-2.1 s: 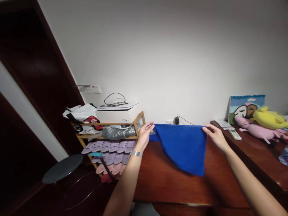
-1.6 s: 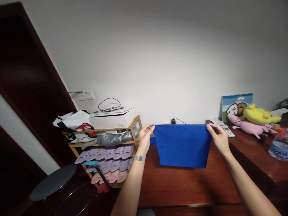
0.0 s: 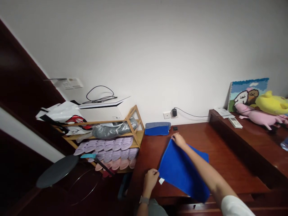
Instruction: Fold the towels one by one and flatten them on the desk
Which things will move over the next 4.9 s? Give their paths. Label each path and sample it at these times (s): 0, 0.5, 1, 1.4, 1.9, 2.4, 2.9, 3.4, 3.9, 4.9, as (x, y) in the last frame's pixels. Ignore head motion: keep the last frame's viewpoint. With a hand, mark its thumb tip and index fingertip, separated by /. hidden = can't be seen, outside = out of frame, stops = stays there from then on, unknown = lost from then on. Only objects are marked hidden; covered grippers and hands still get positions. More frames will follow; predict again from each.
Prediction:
left hand: (159, 171)/(160, 173) (154, 190)/(153, 193) (158, 178)/(159, 175) (192, 155)/(190, 149) (165, 154)/(164, 147) (163, 153)/(162, 147) (192, 155)/(190, 148) (162, 153)/(160, 147) (163, 156)/(161, 148) (167, 166)/(164, 158)
right hand: (172, 138)/(171, 138) (192, 159)/(193, 153) (190, 153)/(190, 147) (191, 153)/(191, 147) (191, 153)/(191, 147) (190, 151)/(190, 145) (191, 153)/(189, 146) (190, 152)/(190, 146) (194, 153)/(194, 146) (194, 164)/(194, 156)

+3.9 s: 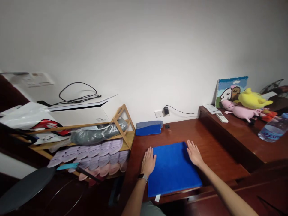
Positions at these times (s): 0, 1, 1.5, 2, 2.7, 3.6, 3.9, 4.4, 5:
left hand: (156, 155)/(154, 148) (160, 166)/(157, 158) (155, 169)/(154, 160) (193, 173)/(190, 162) (154, 181)/(152, 170) (176, 159)/(173, 152) (154, 161)/(150, 154) (156, 160)/(153, 152) (164, 150)/(162, 144)
right hand: (187, 149)/(186, 142) (187, 160)/(187, 152) (188, 169)/(188, 160) (190, 175)/(188, 164) (186, 163)/(187, 155) (184, 156)/(184, 149) (183, 155)/(184, 149) (181, 147)/(182, 141) (182, 147)/(182, 142)

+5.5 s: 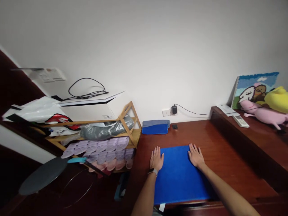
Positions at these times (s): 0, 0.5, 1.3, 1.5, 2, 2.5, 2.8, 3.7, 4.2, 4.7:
left hand: (163, 153)/(160, 146) (178, 154)/(177, 145) (161, 152)/(159, 146) (157, 153)/(155, 147) (176, 165)/(173, 156) (157, 169)/(156, 160) (157, 169)/(155, 159) (157, 175)/(155, 165) outside/(153, 207) (152, 208)/(158, 203)
right hand: (190, 151)/(190, 144) (189, 151)/(189, 145) (190, 151)/(190, 145) (190, 151)/(190, 145) (190, 152)/(191, 145) (192, 153)/(192, 146) (196, 169)/(196, 159) (196, 170)/(195, 160) (204, 184)/(200, 178) (213, 205)/(206, 197)

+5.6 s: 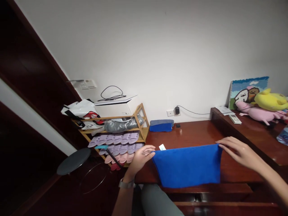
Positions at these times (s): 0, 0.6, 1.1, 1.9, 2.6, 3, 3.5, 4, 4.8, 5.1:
small square blue towel: (189, 166) (199, 127) (198, 130) (201, 131) stops
long blue towel: (161, 127) (161, 127) (161, 127) (161, 127) (161, 127) (155, 124) (165, 139) (173, 132) (181, 164) (179, 170)
left hand: (155, 153)/(155, 148) (177, 116)/(179, 117) (186, 137)/(189, 137) (153, 156)/(154, 153) (152, 157)/(153, 153) (152, 157)/(154, 153) (158, 138)/(159, 135) unknown
right hand: (222, 148)/(216, 144) (221, 111)/(220, 112) (220, 134)/(217, 133) (197, 140)/(195, 137) (162, 135)/(160, 131) (159, 116)/(156, 110) (164, 102)/(156, 89) (199, 98)/(196, 85) (187, 175)/(185, 175) (198, 178)/(196, 176)

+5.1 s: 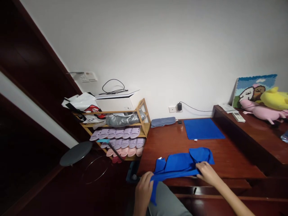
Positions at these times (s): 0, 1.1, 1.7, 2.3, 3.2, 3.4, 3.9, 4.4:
long blue towel: (181, 165) (185, 174) (185, 153) stops
left hand: (149, 179)/(154, 174) (126, 156)/(124, 152) (151, 137)/(151, 136) (158, 146)/(157, 141) (156, 145)/(154, 139) stops

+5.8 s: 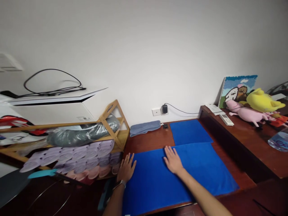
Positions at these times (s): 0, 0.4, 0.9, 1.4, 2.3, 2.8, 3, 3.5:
left hand: (135, 162)/(133, 154) (135, 162)/(134, 154) (136, 163)/(134, 155) (137, 189)/(136, 176) (135, 188)/(135, 176) (137, 167)/(136, 158) stops
right hand: (167, 156)/(167, 147) (191, 152)/(191, 145) (202, 151)/(202, 144) (140, 188)/(142, 174) (213, 166)/(212, 157) (172, 156)/(171, 148) (197, 149)/(197, 143) (202, 148)/(201, 141)

